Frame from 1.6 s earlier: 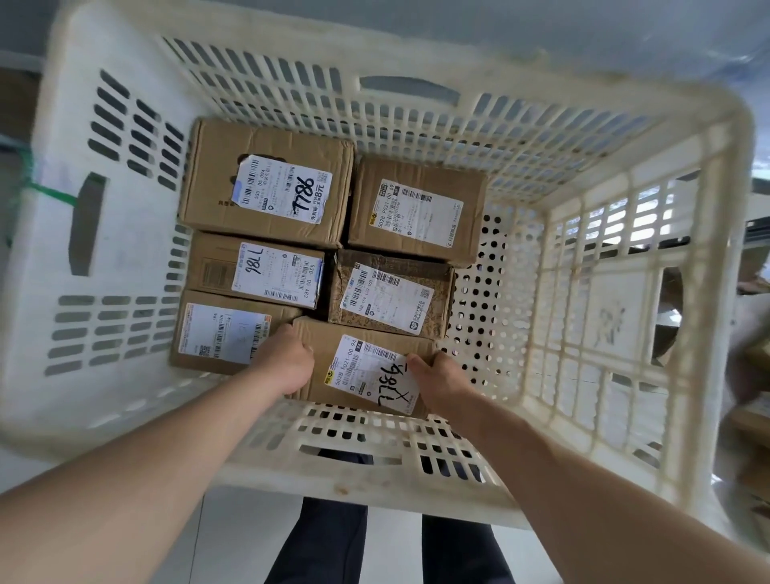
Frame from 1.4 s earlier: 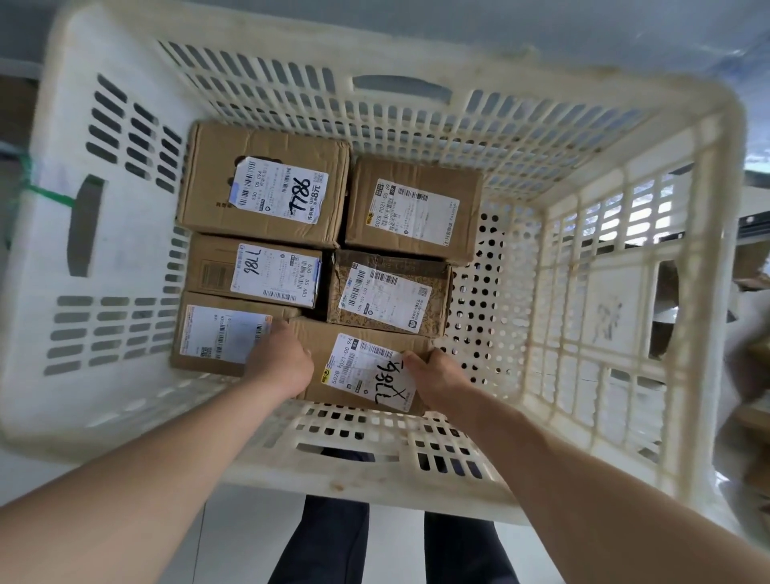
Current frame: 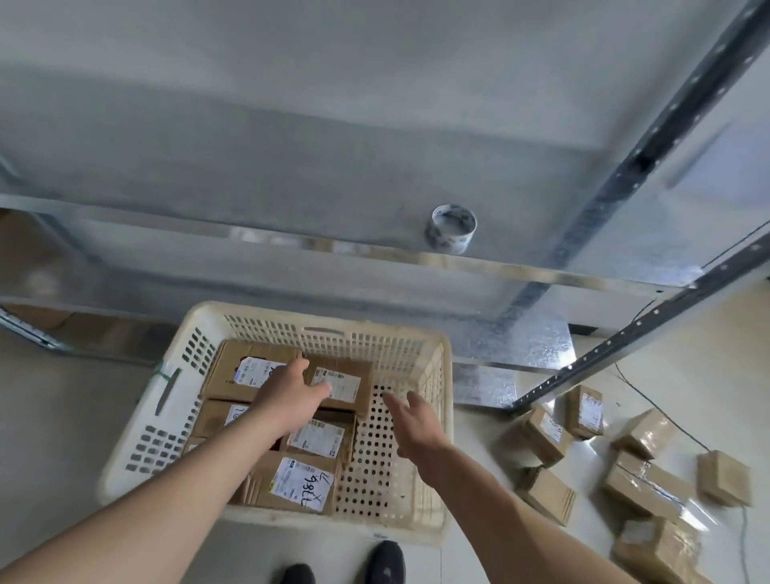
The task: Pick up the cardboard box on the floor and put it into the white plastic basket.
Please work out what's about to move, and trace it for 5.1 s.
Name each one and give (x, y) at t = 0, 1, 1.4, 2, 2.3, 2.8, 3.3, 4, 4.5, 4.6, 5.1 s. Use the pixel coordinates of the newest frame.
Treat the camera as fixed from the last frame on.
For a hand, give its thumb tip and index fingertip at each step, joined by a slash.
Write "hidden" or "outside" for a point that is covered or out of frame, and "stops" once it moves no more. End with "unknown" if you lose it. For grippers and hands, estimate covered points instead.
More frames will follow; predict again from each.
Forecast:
left hand: (327, 378)/(305, 352) (535, 436)/(503, 375) outside outside outside outside outside outside outside outside outside
right hand: (387, 385)/(397, 389) (643, 495)/(673, 473) outside unknown

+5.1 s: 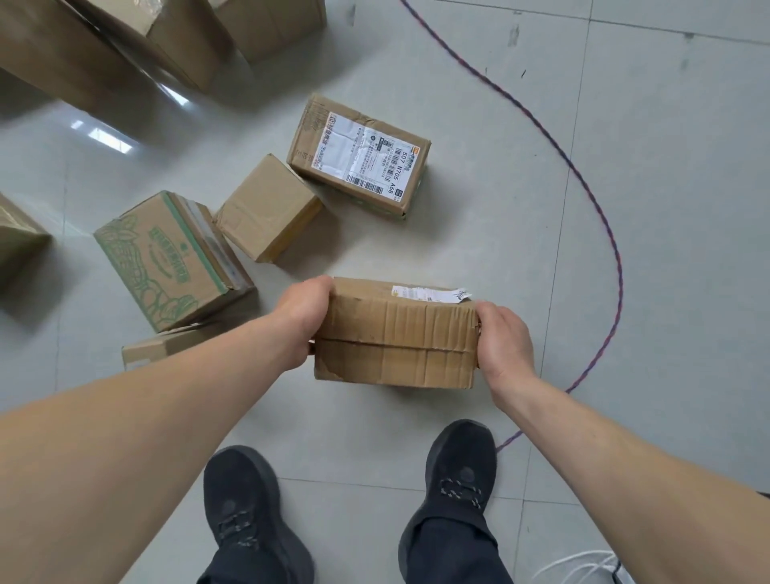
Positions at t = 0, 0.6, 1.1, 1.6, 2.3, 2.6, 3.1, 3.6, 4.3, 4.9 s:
creased cardboard box with 7786 label: (396, 334) (385, 326) (200, 355) hidden hidden hidden hidden hidden hidden outside
left hand: (329, 289)/(336, 298) (327, 285)/(338, 299) outside unknown
right hand: (482, 302)/(470, 323) (443, 312)/(426, 312) (378, 250)/(303, 308) unknown

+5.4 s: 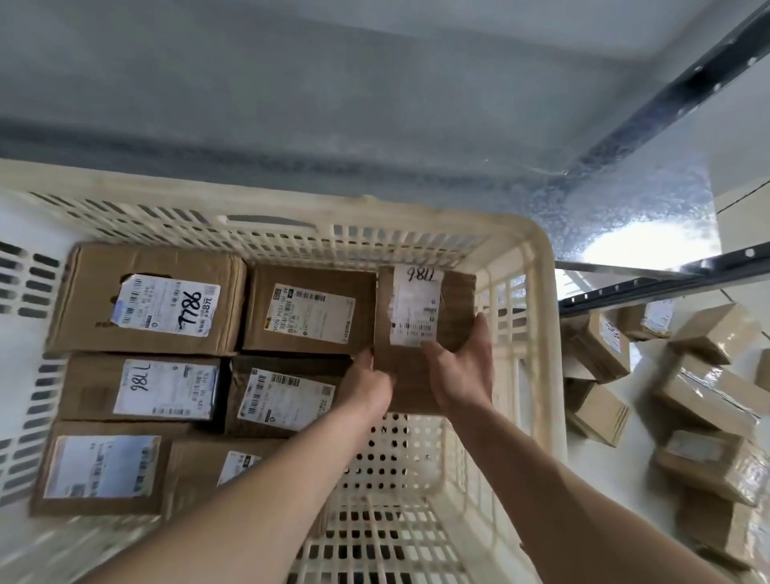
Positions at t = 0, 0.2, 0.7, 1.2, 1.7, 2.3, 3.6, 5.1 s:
creased cardboard box with 7786 label: (423, 337) (421, 334) (421, 329) (408, 332) (408, 332) (408, 332) hidden hidden
left hand: (392, 374)/(387, 347) (389, 374)/(378, 345) (382, 379)/(376, 335) (406, 347)/(372, 314) unknown
right hand: (423, 341)/(453, 316) (413, 351)/(433, 321) (397, 369)/(401, 340) (423, 362)/(432, 334) (726, 507)/(653, 389) unknown

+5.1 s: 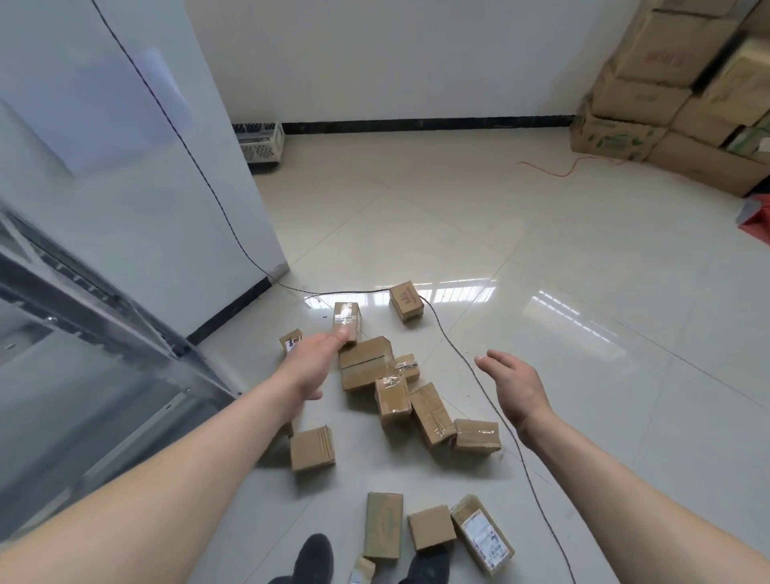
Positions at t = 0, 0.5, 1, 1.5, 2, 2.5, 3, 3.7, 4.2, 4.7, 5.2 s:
taped cardboard box with green logo and white label: (366, 362) (366, 362) (366, 362) (366, 365) (385, 363) (394, 394) (390, 393) (393, 394) (367, 387) (253, 450) outside
left hand: (342, 326)/(341, 332) (351, 323)/(347, 332) (342, 354)/(336, 362) (349, 354)/(347, 363) (355, 347)/(359, 357) (358, 361)/(365, 378) (345, 356)/(359, 377) (363, 370)/(377, 381) (320, 362)/(345, 373) (139, 455)/(207, 455) outside
right hand: (477, 358)/(484, 350) (409, 343)/(418, 341) (380, 355)/(388, 351) (377, 357)/(386, 352) (411, 354)/(409, 353) (420, 366)/(416, 376) (438, 365)/(421, 374) (417, 377)/(413, 383) (401, 352)/(390, 365) (290, 380)/(285, 398) outside

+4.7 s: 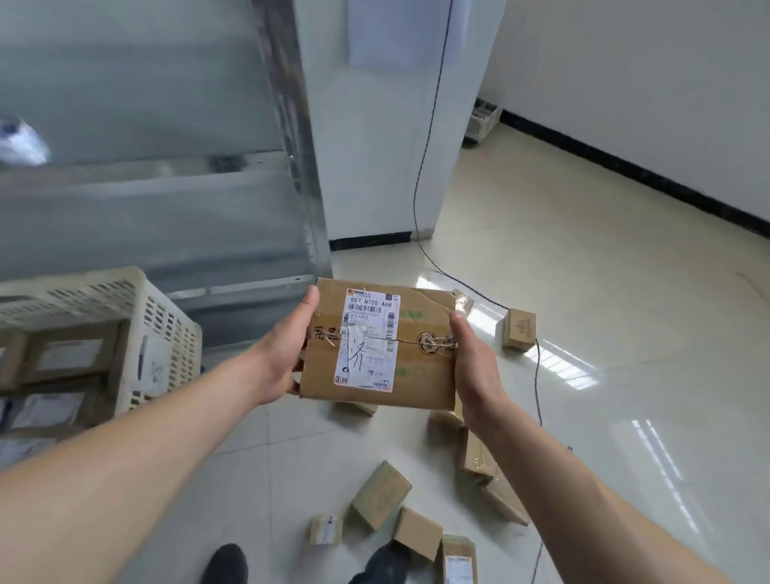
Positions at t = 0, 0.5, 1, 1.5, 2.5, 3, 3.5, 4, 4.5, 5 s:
taped cardboard box with green logo and white label: (379, 344) (74, 372) outside outside outside (68, 418) (86, 420) (89, 424) (85, 420) (65, 388)
left hand: (315, 285)/(354, 321) outside/(45, 333) outside outside outside (38, 407)/(59, 401) (58, 419)/(68, 406) (56, 432)/(70, 414) (54, 424)/(64, 386) (35, 407)/(31, 391)
right hand: (448, 310)/(424, 323) (197, 312)/(173, 337) outside outside (12, 355)/(49, 346) (99, 413)/(121, 412) (112, 416)/(151, 383) (106, 421)/(153, 377) (112, 419)/(137, 404) (89, 370)/(113, 351)

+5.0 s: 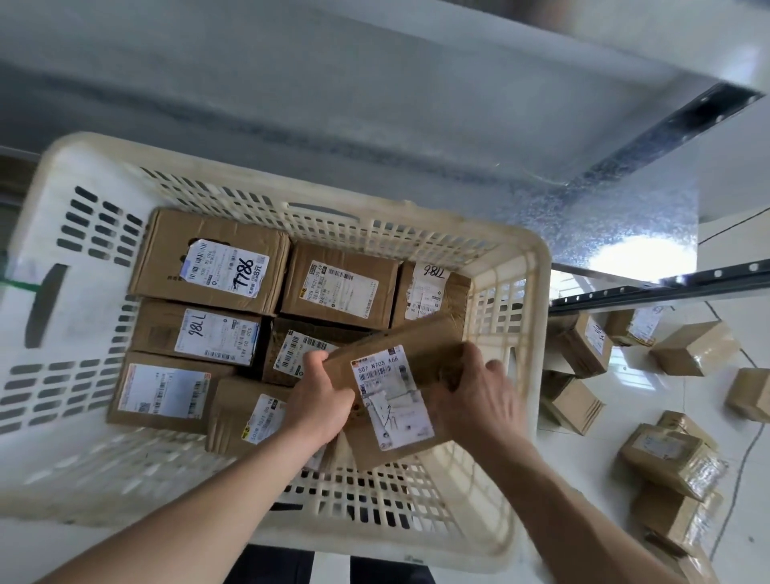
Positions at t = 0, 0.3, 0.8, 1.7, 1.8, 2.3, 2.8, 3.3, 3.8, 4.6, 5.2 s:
taped cardboard box with green logo and white label: (399, 389) (407, 348) (409, 342) (411, 422) (411, 421) (410, 421) (429, 378) (438, 317) (437, 316) (437, 304) (462, 321)
left hand: (344, 389)/(332, 357) (365, 407)/(362, 401) (383, 332)/(362, 307) (388, 414)/(362, 385) (390, 417)/(363, 386) (391, 425)/(361, 385) (404, 381)/(380, 337) (423, 326)/(407, 291) (412, 324)/(405, 285) (412, 317)/(404, 277) (436, 350)/(401, 285)
right hand: (437, 376)/(458, 349) (423, 319)/(428, 290) (432, 344)/(441, 326) (430, 433)/(475, 391) (431, 432)/(475, 391) (429, 437)/(467, 393) (442, 399)/(477, 360) (421, 354)/(442, 308) (445, 368)/(441, 304) (443, 354)/(435, 297) (428, 385)/(467, 285)

